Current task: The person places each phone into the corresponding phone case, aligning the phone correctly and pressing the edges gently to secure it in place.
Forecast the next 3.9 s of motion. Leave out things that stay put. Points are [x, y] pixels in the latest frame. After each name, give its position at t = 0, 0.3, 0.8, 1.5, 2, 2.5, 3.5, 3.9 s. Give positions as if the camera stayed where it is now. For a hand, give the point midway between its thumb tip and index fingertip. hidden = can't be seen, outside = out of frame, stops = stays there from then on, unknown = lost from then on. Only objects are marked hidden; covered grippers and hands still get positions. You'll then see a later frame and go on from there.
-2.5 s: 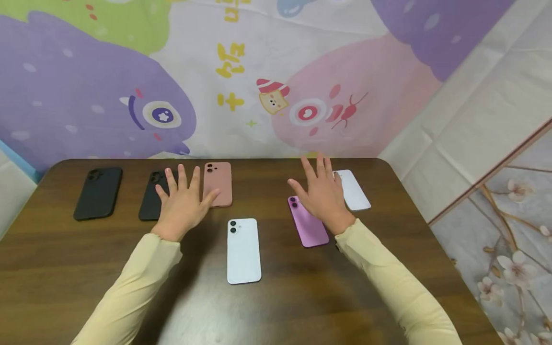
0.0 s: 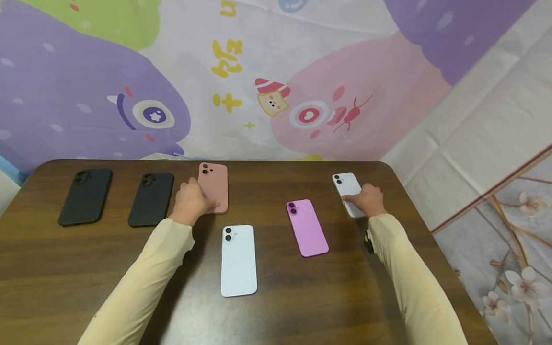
pink phone case: [214, 187] [214, 186] [213, 189] [214, 189] [221, 185] [228, 186] [238, 185] [240, 186]
white phone: [350, 195] [351, 193] [351, 193] [350, 193] [343, 192] [334, 191] [308, 191] [296, 189]
left hand: [207, 194] [206, 198] [202, 197] [203, 195] [209, 192] [216, 191] [224, 190] [227, 191]
right hand: [346, 195] [347, 193] [346, 193] [349, 183] [342, 184] [334, 182] [310, 181] [297, 178]

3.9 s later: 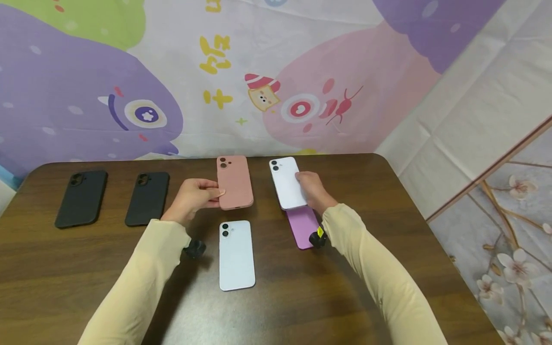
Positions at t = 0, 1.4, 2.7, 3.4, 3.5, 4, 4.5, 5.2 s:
pink phone case: [235, 182] [245, 183] [253, 183] [256, 183] stops
white phone: [289, 183] [272, 185] [272, 188] [274, 193] [274, 193] [275, 199] hidden hidden
left hand: [222, 188] [233, 189] [241, 190] [244, 192] [244, 192] [245, 194] stops
right hand: [292, 174] [275, 177] [269, 174] stops

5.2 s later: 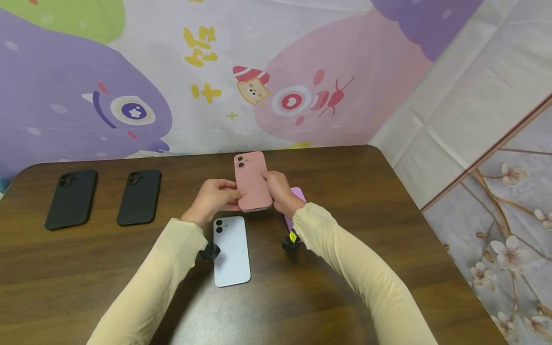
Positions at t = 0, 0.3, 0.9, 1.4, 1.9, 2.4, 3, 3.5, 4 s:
pink phone case: [253, 181] [252, 181] [255, 185] [254, 194] [253, 200] [253, 203] [254, 205] [254, 204] [244, 193]
left hand: [242, 190] [242, 190] [230, 178] [229, 180] [232, 190] [232, 195] [234, 200] [233, 198] [222, 191]
right hand: [259, 172] [260, 171] [260, 173] [254, 181] [251, 186] [250, 189] [250, 190] [250, 189] [262, 184]

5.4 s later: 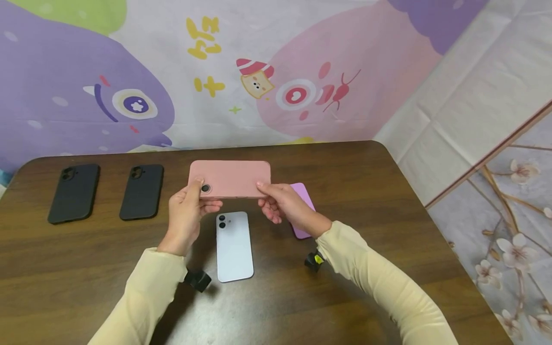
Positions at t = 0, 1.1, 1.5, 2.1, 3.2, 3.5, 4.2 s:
pink phone case: [229, 179] [227, 174] [225, 182] [250, 204] [242, 180] [241, 179] [239, 168]
left hand: [209, 183] [227, 182] [222, 187] [241, 204] [240, 198] [237, 196] [221, 181]
right hand: [259, 195] [249, 198] [259, 183] [254, 177] [271, 166] [270, 166] [269, 170]

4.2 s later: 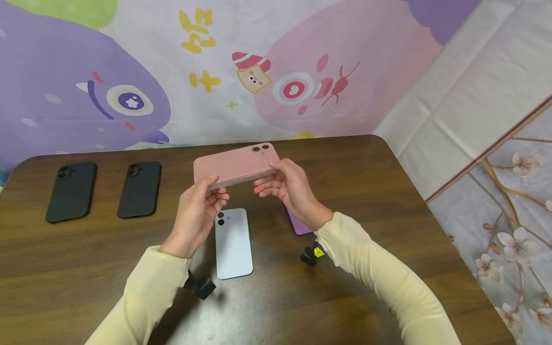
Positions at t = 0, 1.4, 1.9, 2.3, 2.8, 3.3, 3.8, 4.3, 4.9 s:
pink phone case: [236, 165] [239, 167] [241, 165] [249, 167] [255, 166] [254, 163] [251, 167] [240, 168] [242, 182]
left hand: [218, 178] [218, 180] [221, 179] [228, 181] [229, 181] [232, 183] [232, 185] [224, 184] [231, 186]
right hand: [267, 167] [264, 180] [259, 181] [243, 186] [249, 184] [239, 182] [242, 184] [247, 176] [252, 177]

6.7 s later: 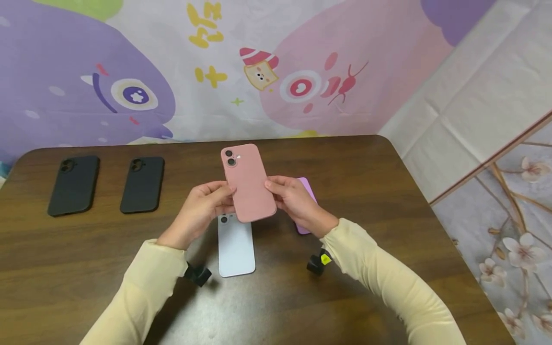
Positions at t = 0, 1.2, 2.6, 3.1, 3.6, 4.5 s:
pink phone case: [248, 182] [325, 162] stops
left hand: [236, 187] [152, 176] [146, 180] [143, 184] [145, 186] [140, 187]
right hand: [261, 183] [331, 163] [338, 164] [337, 165] stops

